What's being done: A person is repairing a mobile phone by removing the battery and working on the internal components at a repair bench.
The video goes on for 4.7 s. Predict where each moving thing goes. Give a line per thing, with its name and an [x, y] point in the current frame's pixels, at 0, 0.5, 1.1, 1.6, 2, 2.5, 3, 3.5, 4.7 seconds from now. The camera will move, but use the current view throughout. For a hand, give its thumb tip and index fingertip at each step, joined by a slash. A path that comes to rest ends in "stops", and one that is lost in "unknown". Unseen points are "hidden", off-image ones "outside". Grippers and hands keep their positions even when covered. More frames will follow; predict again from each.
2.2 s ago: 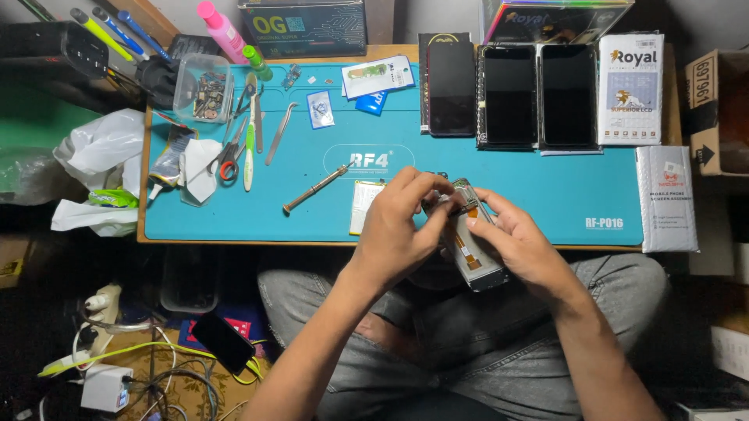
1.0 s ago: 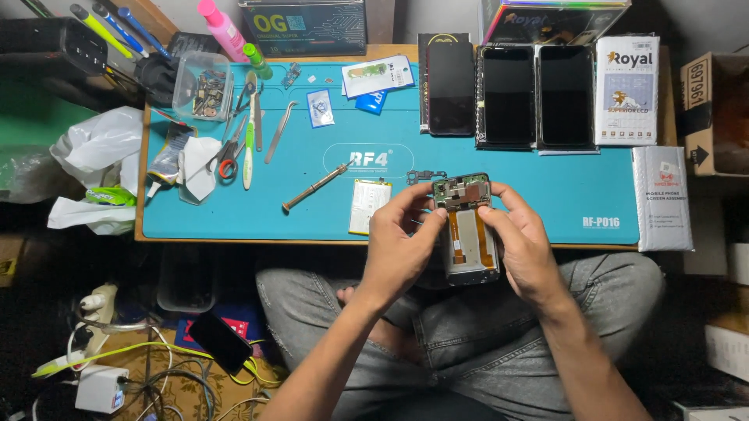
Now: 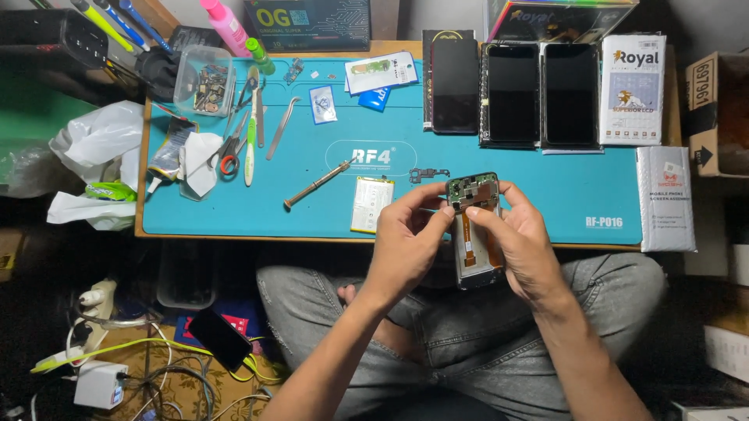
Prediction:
black vivo smartphone: [476, 230] [478, 230] [467, 226] [466, 221] [466, 229] [459, 223] [476, 207] [479, 208] [481, 217]
silver phone battery: [371, 205] [371, 205] [371, 205] [371, 205] [371, 205] [371, 205] [375, 204] [473, 234] [480, 237]
left hand: [450, 211]/[454, 186] [453, 212]/[456, 186] [441, 205]/[440, 176] [469, 211]/[478, 202] [470, 210]/[472, 207] [420, 205]/[418, 190] [387, 216]/[354, 189] [451, 229]/[447, 216] [466, 236]/[455, 223]
right hand: [473, 210]/[477, 186] [469, 209]/[476, 187] [477, 210]/[478, 187] [482, 216]/[474, 184] [479, 221]/[468, 189] [481, 213]/[472, 184] [492, 210]/[497, 172] [496, 205]/[495, 177] [493, 198]/[493, 182]

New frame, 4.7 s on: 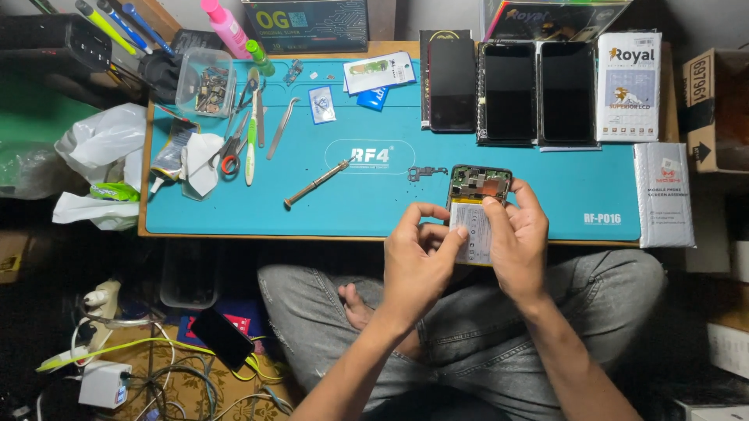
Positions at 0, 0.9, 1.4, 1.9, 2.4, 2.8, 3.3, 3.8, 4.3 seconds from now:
black vivo smartphone: [476, 215] [475, 215] [455, 218] [444, 210] [437, 198] [439, 198] [442, 197] [444, 197] [449, 193]
silver phone battery: [470, 232] [470, 229] [451, 232] hidden hidden hidden hidden hidden hidden
left hand: [462, 234]/[450, 221] [454, 223]/[445, 212] [426, 202]/[456, 191] [439, 213]/[441, 182] [468, 231]/[418, 162] [468, 230]/[418, 160] [470, 230]/[421, 159] [472, 230]/[423, 159] [475, 224]/[430, 155]
right hand: [488, 196]/[488, 180] [481, 200]/[490, 179] [465, 204]/[461, 187] [462, 208]/[451, 174] [468, 211]/[471, 183] [462, 209]/[469, 183] [465, 211]/[472, 186] [466, 210]/[474, 187] [472, 206]/[479, 185]

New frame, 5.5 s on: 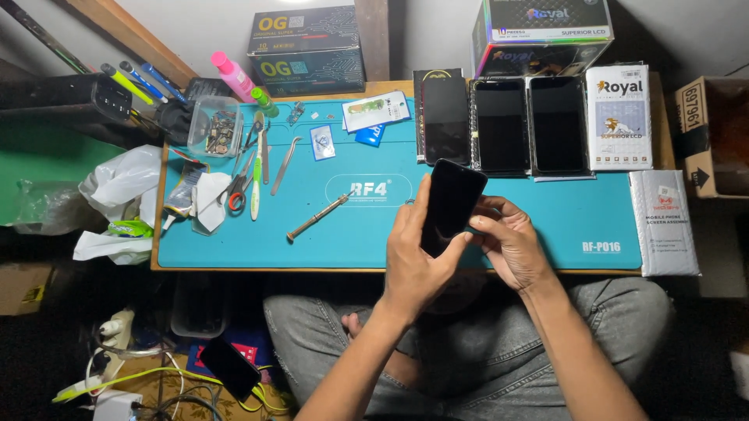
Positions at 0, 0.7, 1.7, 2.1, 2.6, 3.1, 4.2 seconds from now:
black vivo smartphone: [449, 208] [448, 210] [448, 209] [448, 210] [448, 210] [447, 212] [452, 237]
left hand: [472, 237]/[428, 173] [472, 238]/[428, 175] [471, 237]/[426, 174] [470, 237]/[426, 175] [469, 238]/[426, 176] [471, 238]/[426, 176] [444, 236]/[439, 209]

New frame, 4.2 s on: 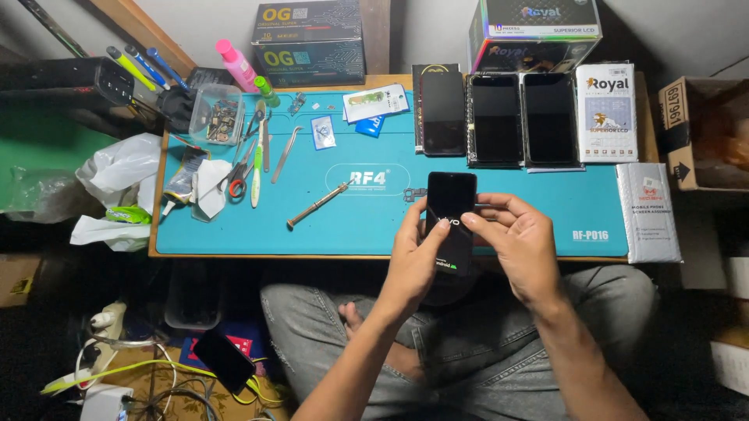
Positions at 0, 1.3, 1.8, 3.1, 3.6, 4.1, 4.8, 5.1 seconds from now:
black vivo smartphone: [449, 225] [456, 223] [446, 219] [392, 206] [419, 215] [462, 220] [465, 220] [458, 212]
white Royal LCD package: [606, 112] [606, 112] [614, 101] [469, 217] [465, 218] [469, 219] [461, 214] [461, 214]
left hand: [443, 223]/[437, 198] [444, 236]/[439, 204] [433, 232]/[429, 199] [383, 221]/[368, 194] [405, 226]/[389, 198] [455, 232]/[446, 204] [454, 233]/[436, 205] [442, 235]/[436, 218]
right hand: [466, 218]/[476, 197] [525, 178]/[532, 166] [599, 128]/[649, 95] [485, 225]/[494, 197] [483, 228]/[487, 203] [491, 228]/[495, 206] [496, 224]/[493, 206] [503, 194]/[502, 192]

